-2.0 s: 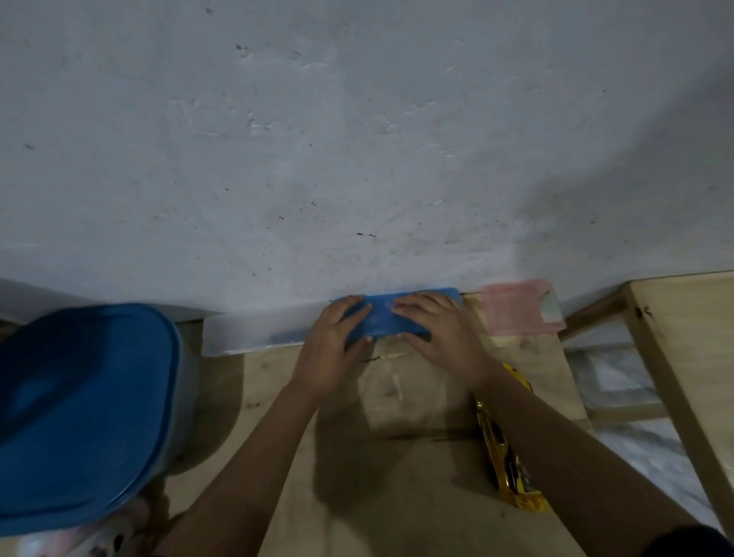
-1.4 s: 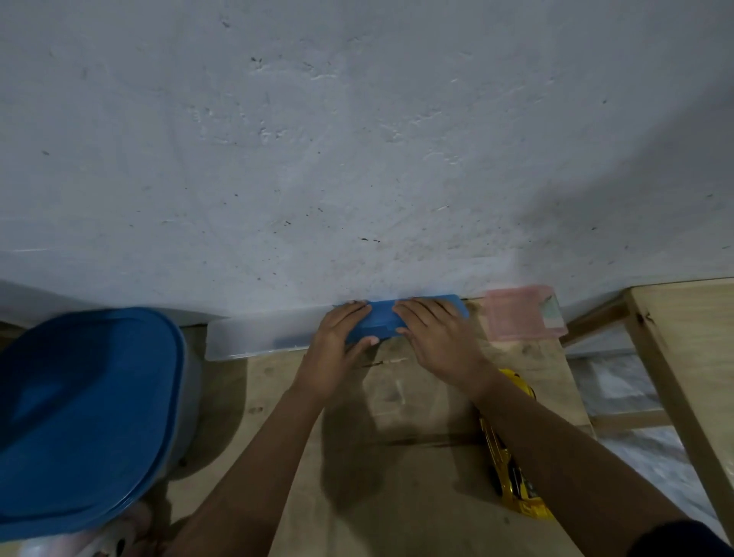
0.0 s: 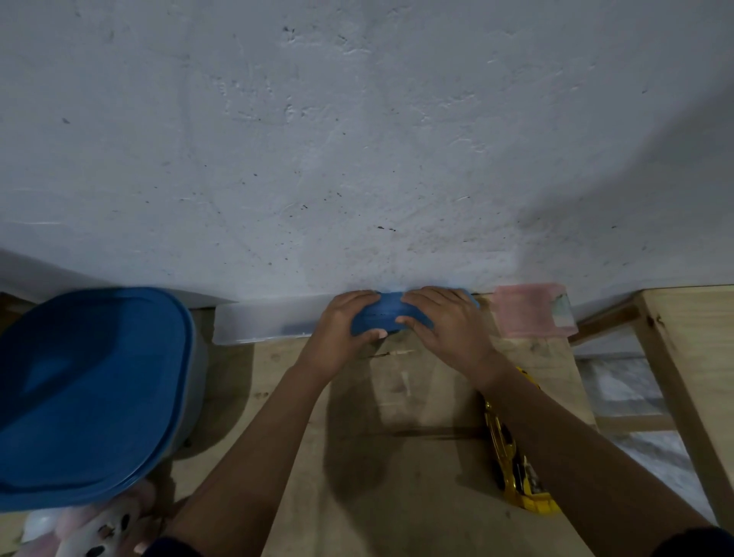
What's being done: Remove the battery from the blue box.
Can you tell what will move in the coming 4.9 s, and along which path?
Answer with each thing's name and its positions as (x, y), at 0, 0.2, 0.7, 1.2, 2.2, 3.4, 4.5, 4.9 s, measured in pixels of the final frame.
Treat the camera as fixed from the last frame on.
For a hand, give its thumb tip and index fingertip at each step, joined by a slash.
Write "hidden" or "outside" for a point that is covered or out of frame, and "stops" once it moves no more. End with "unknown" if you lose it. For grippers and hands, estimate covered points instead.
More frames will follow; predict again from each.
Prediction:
bunch of three blue batteries: hidden (402, 319) (402, 319) (402, 319) (364, 332) (368, 339) (399, 368) (412, 370)
left hand: (385, 330)/(377, 293) (383, 344)/(379, 293) (369, 303)/(374, 291) (366, 292)/(371, 284) (368, 291)/(374, 284) (371, 291)/(377, 280) (375, 308)/(379, 291) (369, 346)/(376, 329)
right hand: (400, 311)/(406, 301) (400, 308)/(405, 299) (434, 302)/(437, 289) (407, 347)/(433, 313) (355, 349)/(377, 322) (353, 343)/(371, 331) (385, 372)/(394, 355) (428, 327)/(428, 311)

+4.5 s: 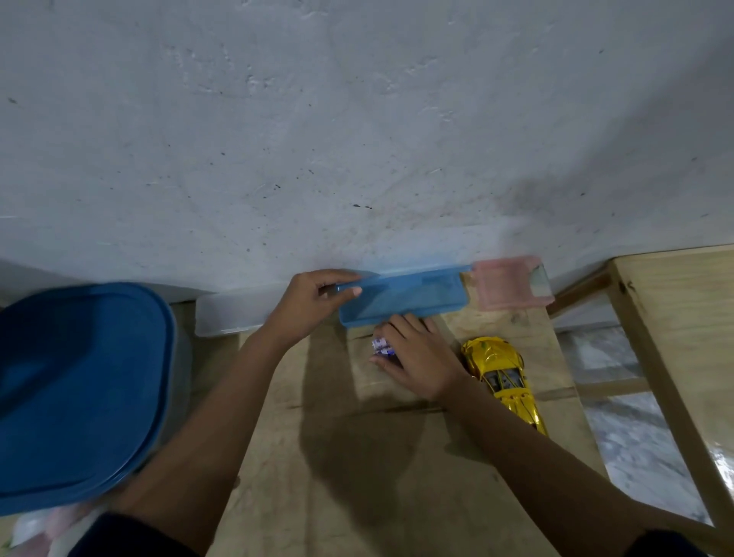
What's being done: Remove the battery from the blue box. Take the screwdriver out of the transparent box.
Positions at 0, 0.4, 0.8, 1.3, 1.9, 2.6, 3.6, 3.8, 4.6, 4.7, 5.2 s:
bunch of three blue batteries: (384, 347) (399, 348) stops
transparent plastic box: (250, 311) (250, 311) (250, 311) (250, 311) (249, 311) (255, 306) (255, 313) (259, 314) (265, 312) (267, 310) (266, 326)
black-handled screwdriver: hidden hidden hidden hidden hidden hidden (271, 318) (270, 327) (275, 317) (285, 313) (550, 359)
left hand: (357, 290)/(361, 273) (354, 328)/(360, 312) (343, 319)/(361, 291) (235, 361)/(208, 317) (231, 331)/(196, 307) (228, 323)/(205, 308) (238, 337)/(202, 323) (236, 341)/(199, 324) (235, 345)/(199, 325) (234, 346)/(202, 324) (500, 409)/(468, 340)
right hand: (371, 353)/(380, 335) (411, 305)/(410, 291) (411, 306)/(408, 293) (326, 330)/(313, 310) (272, 327)/(265, 298) (266, 314)/(274, 299) (284, 288)/(278, 274) (285, 315)/(281, 310) (289, 323)/(291, 311) (301, 322)/(303, 309) (542, 362)/(548, 360)

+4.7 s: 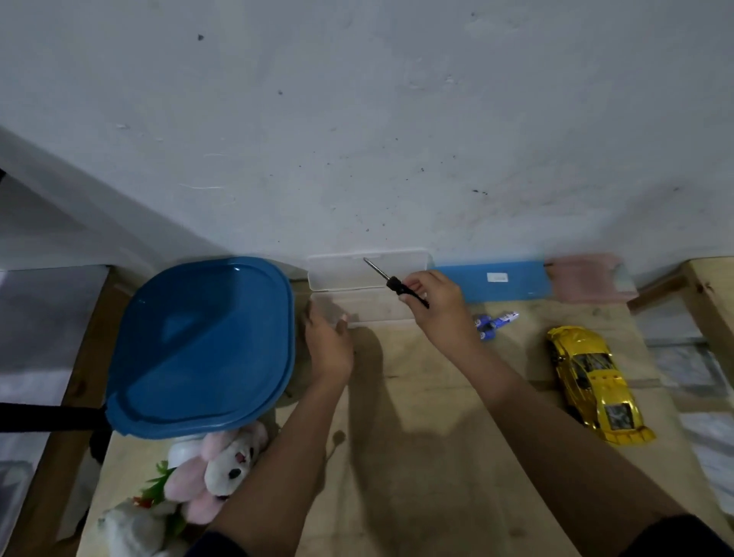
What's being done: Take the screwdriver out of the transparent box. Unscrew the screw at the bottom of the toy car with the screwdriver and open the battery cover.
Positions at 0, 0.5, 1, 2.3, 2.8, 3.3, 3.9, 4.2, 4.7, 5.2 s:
transparent plastic box: (369, 287) (355, 293) stops
black-handled screwdriver: (397, 285) (646, 335) (647, 398) hidden (704, 429) (704, 429) (704, 429) (704, 429) (693, 438) (678, 363)
gold toy car: (599, 382) (599, 382) (591, 375) (601, 322) (578, 324) (588, 322) (595, 334) (591, 333) (517, 336) (518, 318)
black battery cover: hidden hidden hidden hidden (590, 332) (602, 332) (611, 346) (606, 344) (531, 350) (533, 328)
left hand: (342, 316)/(312, 296) (598, 378)/(563, 316) (641, 443)/(621, 348) (659, 407)/(595, 287) (614, 378)/(567, 291) (614, 378)/(611, 280) (623, 405)/(621, 305) (609, 393)/(616, 317) (534, 390)/(528, 324) (543, 371)/(524, 303)
right hand: (405, 296)/(407, 285) (634, 340)/(639, 340) (638, 400)/(640, 390) (649, 253)/(579, 257) (605, 258)/(598, 241) (625, 251)/(618, 228) (634, 261)/(628, 238) (627, 262)/(621, 238) (635, 364)/(639, 357) (630, 338)/(632, 341)

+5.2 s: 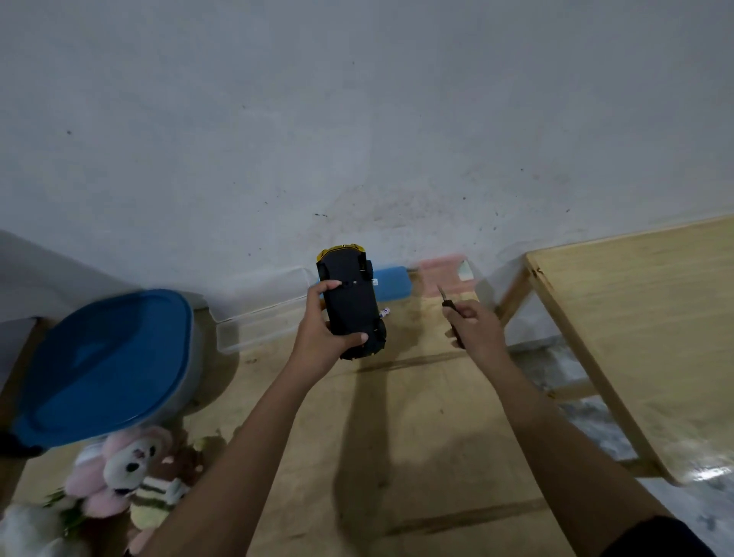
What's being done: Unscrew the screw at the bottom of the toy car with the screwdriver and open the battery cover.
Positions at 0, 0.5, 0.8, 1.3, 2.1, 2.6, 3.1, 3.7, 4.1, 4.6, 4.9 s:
black-handled screwdriver: (452, 314) (373, 268) (366, 271) (361, 276) (362, 278) (338, 277) (333, 270) (330, 267) (332, 273) (424, 289) (454, 349)
gold toy car: (350, 301) (328, 283) (321, 286) (323, 290) (321, 293) (316, 296) (316, 299) (314, 292) (316, 301) (312, 320) (310, 341)
black battery cover: (352, 304) (325, 289) (316, 294) (322, 300) (318, 304) (314, 306) (312, 308) (309, 300) (311, 311) (307, 328) (309, 345)
left hand: (366, 336)/(341, 286) (346, 321)/(317, 270) (339, 323)/(310, 269) (329, 326)/(318, 269) (325, 328)/(315, 272) (323, 331)/(311, 278) (328, 333)/(307, 281) (327, 325)/(304, 272) (325, 336)/(308, 282) (321, 352)/(302, 301) (318, 371)/(300, 323)
right hand: (447, 309)/(450, 311) (377, 268)/(375, 262) (373, 270)/(367, 263) (365, 271)/(359, 261) (364, 265)/(370, 270) (337, 254)/(351, 253) (335, 249)/(348, 256) (332, 236)/(353, 229) (341, 247)/(341, 250) (436, 288)/(430, 285) (462, 354)/(459, 348)

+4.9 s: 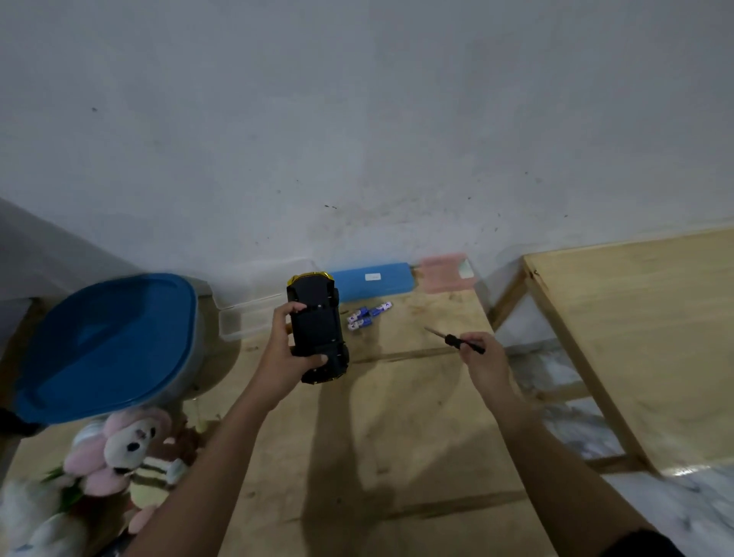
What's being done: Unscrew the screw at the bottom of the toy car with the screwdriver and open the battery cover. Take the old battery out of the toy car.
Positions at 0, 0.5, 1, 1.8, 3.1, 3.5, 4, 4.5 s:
black-handled screwdriver: (455, 341) (444, 346) (443, 355) (443, 355) (443, 355) (443, 355) (443, 355) hidden
gold toy car: (317, 327) (328, 326) (328, 320) (288, 325) (318, 319) (333, 307) (347, 290) (343, 283)
black battery cover: (319, 328) (329, 326) (326, 323) (359, 314) (379, 379) stops
blue and white battery: hidden hidden hidden (285, 317) (316, 310) (333, 300) (350, 282) (343, 275)
white battery: hidden hidden hidden (289, 327) (318, 322) (336, 310) (344, 296) (345, 287)
left hand: (323, 357)/(308, 309) (334, 358)/(317, 312) (333, 355)/(320, 309) (303, 355)/(271, 294) (328, 347)/(298, 285) (344, 338)/(314, 273) (357, 322)/(333, 257) (356, 320)/(326, 250)
right hand: (461, 348)/(459, 342) (442, 350)/(446, 340) (342, 312)/(344, 307) (375, 301)/(373, 310) (357, 313)/(348, 305) (356, 295)/(344, 290) (357, 290)/(343, 291) (369, 271)/(357, 268)

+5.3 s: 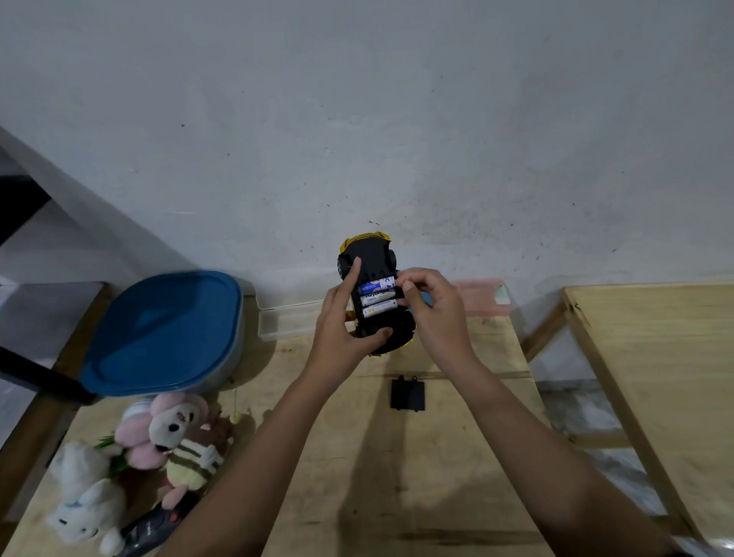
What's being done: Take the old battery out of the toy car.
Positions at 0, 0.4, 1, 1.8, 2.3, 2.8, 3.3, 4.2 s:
gold toy car: (375, 293) (378, 296) (380, 302) (387, 302) (389, 299) stops
blue and white battery: (377, 285) (383, 288) (430, 282) hidden hidden hidden hidden hidden
white battery: (378, 296) (378, 302) (382, 304) (390, 304) (393, 303) (396, 304) (406, 303) (403, 302)
left hand: (387, 329)/(357, 259) (391, 332)/(360, 261) (391, 335)/(362, 264) (405, 342)/(370, 260) (403, 348)/(378, 262) (403, 353)/(380, 264) (411, 354)/(393, 266) (407, 354)/(389, 263)
right hand: (406, 282)/(397, 284) (381, 292)/(383, 279) (436, 272)/(427, 263) (382, 309)/(391, 263) (379, 306)/(396, 256) (381, 307)/(398, 258) (390, 308)/(407, 263) (387, 307)/(407, 270)

